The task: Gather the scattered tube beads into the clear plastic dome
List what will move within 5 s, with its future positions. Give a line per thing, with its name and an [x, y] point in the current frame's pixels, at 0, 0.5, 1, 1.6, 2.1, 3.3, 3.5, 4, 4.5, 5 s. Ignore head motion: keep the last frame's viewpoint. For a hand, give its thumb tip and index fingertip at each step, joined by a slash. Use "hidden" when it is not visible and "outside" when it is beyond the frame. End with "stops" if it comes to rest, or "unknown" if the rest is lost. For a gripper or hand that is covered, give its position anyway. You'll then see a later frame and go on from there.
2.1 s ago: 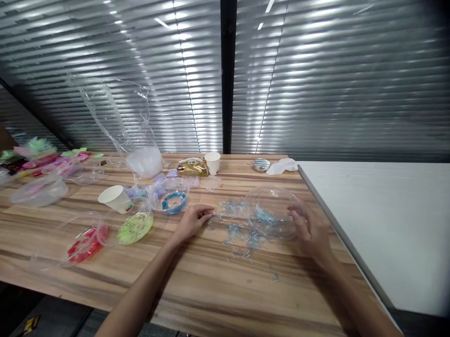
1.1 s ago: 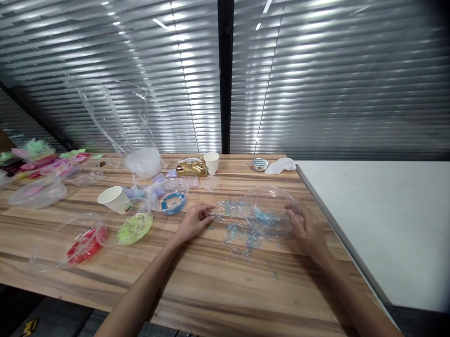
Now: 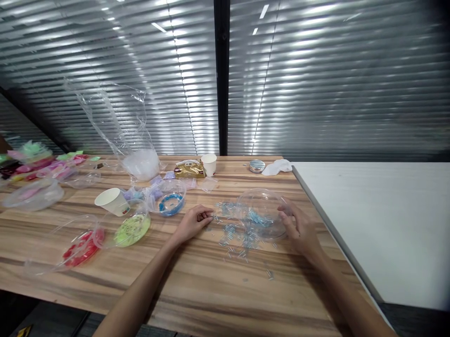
right hand: [281, 213]/[278, 197] [281, 213]/[276, 199] [280, 213]/[275, 197] [279, 213]/[275, 198] [277, 213]/[273, 198] [276, 214]/[271, 200] [277, 213]/[273, 198] [277, 214]/[272, 198] [276, 214]/[269, 203] [276, 214]/[270, 200]

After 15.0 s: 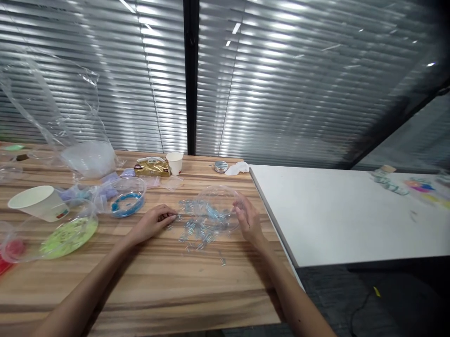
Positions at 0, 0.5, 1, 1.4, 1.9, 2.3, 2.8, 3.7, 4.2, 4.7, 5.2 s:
clear plastic dome bowl: [219, 210] [218, 211] [215, 213] [213, 215] [210, 217] [208, 217] [218, 213] [225, 205] stops
left hand: [176, 216]/[178, 216] [177, 220]/[177, 217] [176, 220]/[176, 218] [176, 218]/[175, 219] [176, 217]/[176, 219] [175, 217]/[175, 220] [175, 218]/[177, 219] [180, 232]/[182, 214] [181, 224]/[186, 216] [183, 224]/[190, 218] [183, 222]/[188, 220]
right hand: [238, 208]/[234, 193] [236, 210]/[232, 195] [234, 212]/[231, 195] [231, 216]/[229, 195] [227, 218]/[224, 198] [226, 219]/[225, 197] [235, 216]/[236, 195] [239, 208]/[243, 190] [240, 208]/[243, 191] stops

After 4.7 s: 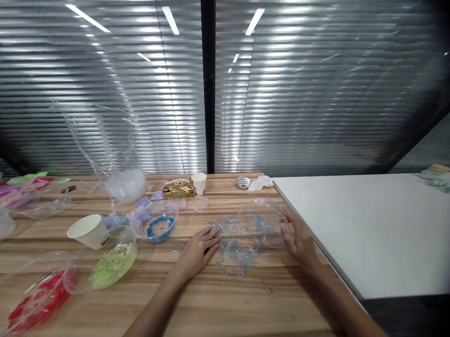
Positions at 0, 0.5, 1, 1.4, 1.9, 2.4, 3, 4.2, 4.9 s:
left hand: [218, 246]/[223, 239] [217, 244]/[222, 241] [213, 239]/[214, 239] [214, 238]/[217, 240] [210, 238]/[213, 239] [212, 246]/[215, 243] [203, 239]/[206, 240] stops

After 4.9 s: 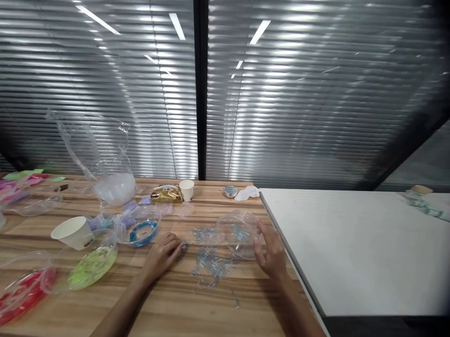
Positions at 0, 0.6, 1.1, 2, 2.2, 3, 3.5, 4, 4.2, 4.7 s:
clear plastic dome bowl: [238, 234] [243, 234] [236, 241] [237, 237] [236, 237] [240, 229] [237, 237] [266, 219] [262, 218] [243, 229]
left hand: [182, 245]/[183, 248] [183, 247]/[185, 251] [187, 248]/[187, 254] [185, 245]/[185, 250] [185, 243]/[185, 248] [183, 237]/[184, 239] [178, 239]/[179, 241] [176, 242]/[176, 245] [178, 243]/[178, 246] [198, 258]/[204, 258]
right hand: [256, 241]/[255, 222] [260, 240]/[262, 221] [253, 243]/[252, 223] [254, 240]/[255, 220] [251, 240]/[252, 219] [253, 235]/[255, 217] [249, 236]/[250, 218] [283, 236]/[275, 218] [280, 232]/[273, 216] [265, 232]/[256, 220]

